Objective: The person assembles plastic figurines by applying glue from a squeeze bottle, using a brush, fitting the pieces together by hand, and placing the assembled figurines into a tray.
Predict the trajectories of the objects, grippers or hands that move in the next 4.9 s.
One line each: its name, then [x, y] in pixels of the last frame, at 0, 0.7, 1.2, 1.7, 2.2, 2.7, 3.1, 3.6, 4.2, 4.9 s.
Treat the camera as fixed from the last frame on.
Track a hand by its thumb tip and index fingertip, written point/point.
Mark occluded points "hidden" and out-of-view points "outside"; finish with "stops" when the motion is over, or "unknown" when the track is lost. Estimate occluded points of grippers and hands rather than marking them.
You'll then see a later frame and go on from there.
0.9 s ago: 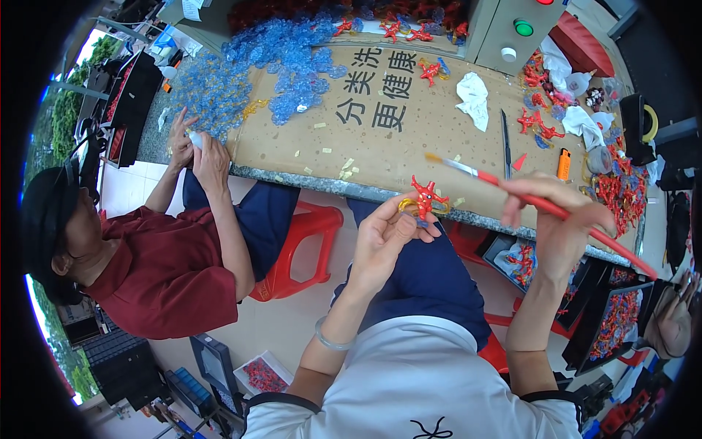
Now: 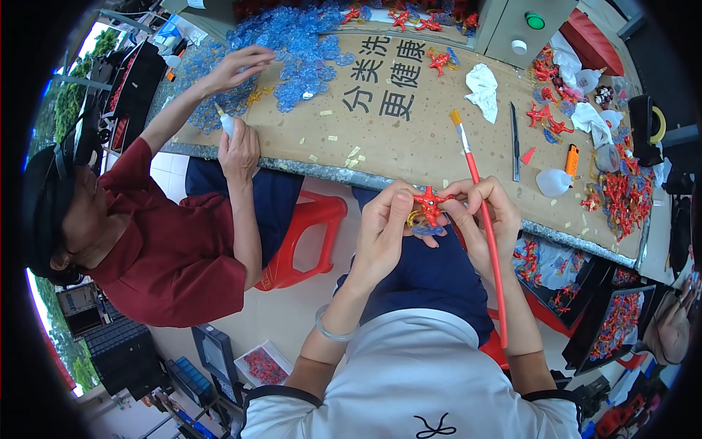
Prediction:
red-handled paintbrush: [488, 225] [499, 222] [551, 199] [544, 257] [505, 228] [516, 220] [516, 214] [509, 223] [512, 243] [521, 248]
red figurine with yellow and blue parts: [428, 209] [427, 209] [432, 194] [419, 198] [442, 222] [450, 226] [460, 219] [461, 222] [449, 221] [452, 226]
left hand: [402, 188]/[430, 201] [397, 187]/[430, 200] [437, 219]/[431, 183] [435, 221]/[415, 181] [437, 229]/[424, 184] [448, 234]/[435, 189] [448, 229]/[437, 187] [450, 230]/[451, 196] [455, 236]/[426, 178] [457, 244]/[437, 187]
right hand: [452, 202]/[466, 210] [453, 202]/[476, 206] [541, 185]/[521, 156] [487, 239]/[480, 225] [446, 203]/[470, 198] [455, 203]/[486, 202] [470, 200]/[497, 197] [471, 199]/[494, 203] [459, 205]/[489, 209] [460, 201]/[493, 213]

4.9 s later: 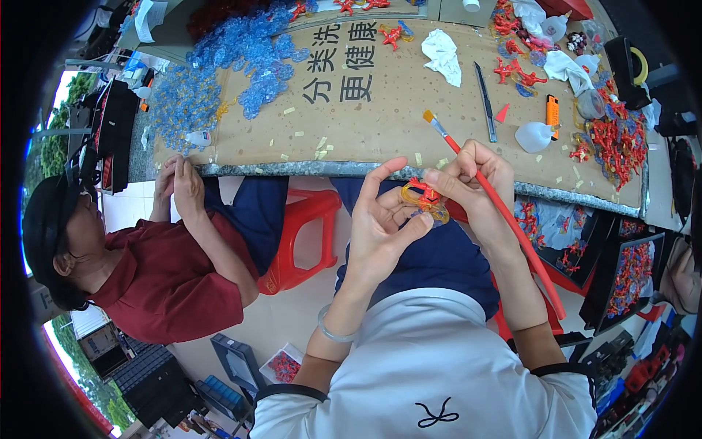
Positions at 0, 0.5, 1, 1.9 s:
red-handled paintbrush: [505, 211] [506, 206] [602, 332] [549, 233]
red figurine with yellow and blue parts: [426, 199] [429, 194] [616, 268] hidden
left hand: [434, 217]/[405, 162] [439, 219]/[405, 160] [468, 205]/[445, 148] [464, 214]/[461, 178]
right hand: [430, 172]/[468, 178] [442, 179]/[477, 180] [631, 276]/[627, 294] [563, 228]/[576, 225]

